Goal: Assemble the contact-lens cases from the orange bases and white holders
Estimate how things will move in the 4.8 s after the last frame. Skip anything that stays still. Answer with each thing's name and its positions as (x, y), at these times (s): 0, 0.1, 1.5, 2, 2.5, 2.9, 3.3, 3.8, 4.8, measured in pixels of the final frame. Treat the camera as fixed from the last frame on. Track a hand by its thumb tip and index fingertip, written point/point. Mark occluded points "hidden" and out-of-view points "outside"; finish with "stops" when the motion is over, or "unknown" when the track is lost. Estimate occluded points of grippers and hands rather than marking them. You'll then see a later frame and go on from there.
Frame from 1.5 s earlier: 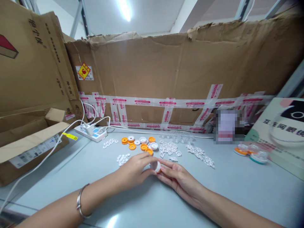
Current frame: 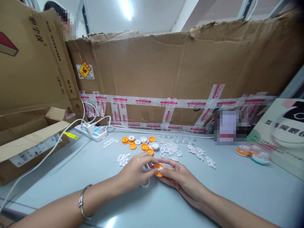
orange base: (158, 170) (159, 170) (157, 166) (158, 167) (161, 165) (162, 164) (160, 167) stops
white round holder with stem: (145, 182) (145, 182) (145, 182) (145, 182) (144, 180) (148, 165) (152, 162) (155, 164) (157, 167)
left hand: (158, 169)/(161, 168) (158, 169)/(161, 167) (159, 167)/(155, 159) (158, 168)/(155, 160) (147, 186)/(148, 173) (148, 174)/(153, 165) (155, 168)/(156, 159) (156, 172)/(158, 161) (159, 175)/(161, 167)
right hand: (160, 168)/(157, 160) (160, 168)/(157, 160) (160, 170)/(158, 161) (158, 178)/(156, 162) (159, 170)/(158, 159) (160, 169)/(158, 159) (159, 174)/(158, 164) (158, 176)/(157, 165) (157, 175)/(161, 168)

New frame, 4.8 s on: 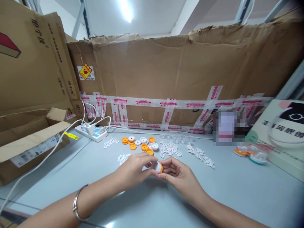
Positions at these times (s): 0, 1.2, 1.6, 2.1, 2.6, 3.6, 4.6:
orange base: (161, 168) hidden hidden hidden hidden (156, 185) (156, 185)
white round holder with stem: (157, 167) (153, 173) (152, 176) (156, 179) stops
white lens basket: hidden (173, 159) (172, 159) (172, 159) (161, 171) (154, 158) (155, 158)
left hand: (159, 174)/(161, 166) (159, 180)/(157, 174) (153, 184)/(157, 178) (159, 192)/(163, 171) (161, 173)/(164, 170) (153, 161)/(154, 157) (155, 162)/(155, 156)
right hand: (156, 175)/(160, 168) (156, 179)/(158, 172) (164, 167)/(167, 166) (173, 159)/(172, 162) (160, 165)/(163, 162) (168, 158)/(164, 157) (163, 159)/(161, 153)

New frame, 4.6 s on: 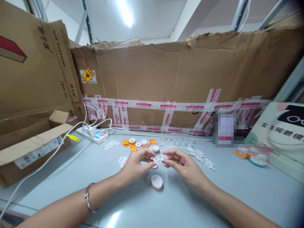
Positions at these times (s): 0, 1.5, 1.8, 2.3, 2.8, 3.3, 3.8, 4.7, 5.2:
white round holder with stem: (157, 182) (157, 182) (157, 182) (157, 181) (157, 183) (158, 182) (160, 172) (156, 167) (158, 168)
white lens basket: (156, 160) (157, 162) (159, 159) (157, 177) (156, 180) (157, 180) (160, 169) (155, 163) (159, 164)
white lens basket: (164, 157) (159, 162) (162, 159) (158, 177) (157, 181) (158, 180) (162, 169) (157, 163) (161, 164)
clear plastic cup: hidden hidden hidden hidden hidden hidden hidden (190, 135) (163, 158)
left hand: (156, 164)/(156, 158) (160, 163)/(157, 161) (157, 161)/(155, 158) (160, 194)/(156, 180) (160, 193)/(156, 183) (162, 197)/(156, 183) (165, 184)/(163, 172) (160, 172)/(154, 161) (164, 176)/(158, 166)
right hand: (164, 160)/(162, 154) (158, 164)/(159, 163) (161, 161)/(161, 157) (158, 177)/(150, 174) (158, 182)/(149, 185) (159, 181)/(152, 185) (161, 172)/(155, 159) (189, 136)/(189, 132) (164, 161)/(159, 155)

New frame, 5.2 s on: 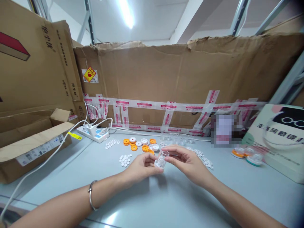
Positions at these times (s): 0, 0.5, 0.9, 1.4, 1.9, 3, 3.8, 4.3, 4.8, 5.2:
orange base: hidden hidden hidden hidden (158, 166) (158, 176) (160, 169) (161, 167) (163, 171) (163, 177)
white round holder with stem: (159, 165) (160, 166) (160, 168) (159, 167) (159, 163) (160, 173) (161, 165) (161, 163) (162, 167) (162, 171)
white lens basket: (160, 161) (160, 162) (161, 163) (160, 164) (159, 156) (163, 166) (163, 159) (162, 156) (163, 160) (163, 163)
white lens basket: (161, 161) (162, 163) (163, 164) (161, 165) (161, 157) (164, 168) (164, 160) (164, 156) (164, 160) (164, 164)
clear plastic cup: (164, 155) (162, 159) (163, 161) (161, 162) (160, 155) (165, 165) (164, 157) (164, 155) (163, 159) (164, 162)
left hand: (165, 172)/(159, 163) (165, 172)/(160, 163) (165, 175)/(160, 166) (166, 174)/(158, 165) (159, 160)/(161, 161) (159, 169)/(168, 175) (161, 165)/(165, 162) (160, 166)/(165, 163) (163, 171)/(164, 164) (169, 177)/(161, 167)
right hand: (165, 158)/(161, 152) (164, 161)/(159, 156) (164, 163)/(161, 160) (161, 163)/(161, 160) (166, 154)/(159, 150) (168, 167)/(161, 162) (164, 153)/(159, 152) (164, 167)/(159, 148) (166, 170)/(158, 152) (162, 173)/(159, 155)

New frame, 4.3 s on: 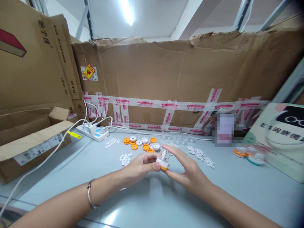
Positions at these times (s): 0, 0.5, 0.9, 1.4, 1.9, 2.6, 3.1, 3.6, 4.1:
orange base: (163, 168) (165, 172) (166, 178) (154, 167) (153, 162) (161, 176) (161, 165) (160, 165) (157, 168)
white round holder with stem: (163, 163) (164, 168) (164, 171) (156, 165) (156, 161) (162, 172) (160, 161) (160, 161) (159, 166)
white lens basket: (164, 156) (165, 160) (165, 164) (159, 160) (160, 159) (167, 167) (159, 154) (162, 156) (163, 161)
white lens basket: (166, 156) (166, 161) (167, 164) (160, 161) (161, 160) (168, 168) (160, 154) (163, 156) (164, 163)
clear plastic cup: (166, 155) (165, 159) (166, 162) (160, 159) (162, 158) (168, 166) (159, 152) (163, 154) (165, 160)
left hand: (162, 166)/(167, 163) (166, 172)/(166, 164) (171, 178)/(163, 167) (162, 171)/(155, 161) (163, 167)/(156, 158) (168, 178)/(166, 172) (161, 164)/(158, 159) (164, 167)/(159, 159) (168, 171)/(160, 165)
right hand: (166, 167)/(161, 147) (168, 170)/(160, 151) (164, 174)/(161, 155) (161, 170)/(156, 152) (166, 158)/(160, 152) (167, 168)/(162, 167) (169, 156)/(161, 145) (166, 158)/(160, 149) (160, 161)/(162, 162)

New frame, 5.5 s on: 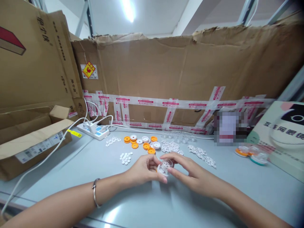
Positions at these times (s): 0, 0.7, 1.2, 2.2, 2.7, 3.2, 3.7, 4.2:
orange base: (161, 175) (158, 169) (157, 169) hidden hidden (255, 163) stops
white round holder with stem: (163, 172) (160, 168) (160, 166) hidden hidden (256, 160) stops
clear plastic cup: (167, 165) (165, 163) (165, 162) hidden hidden (259, 156) stops
left hand: (169, 185)/(159, 167) (169, 181)/(158, 164) (167, 179)/(157, 162) (164, 176)/(164, 163) (160, 171)/(161, 167) (139, 142)/(142, 141) (118, 139)/(121, 139) (125, 139)/(128, 141)
right hand: (169, 170)/(158, 160) (165, 161)/(166, 163) (160, 165)/(164, 164) unknown

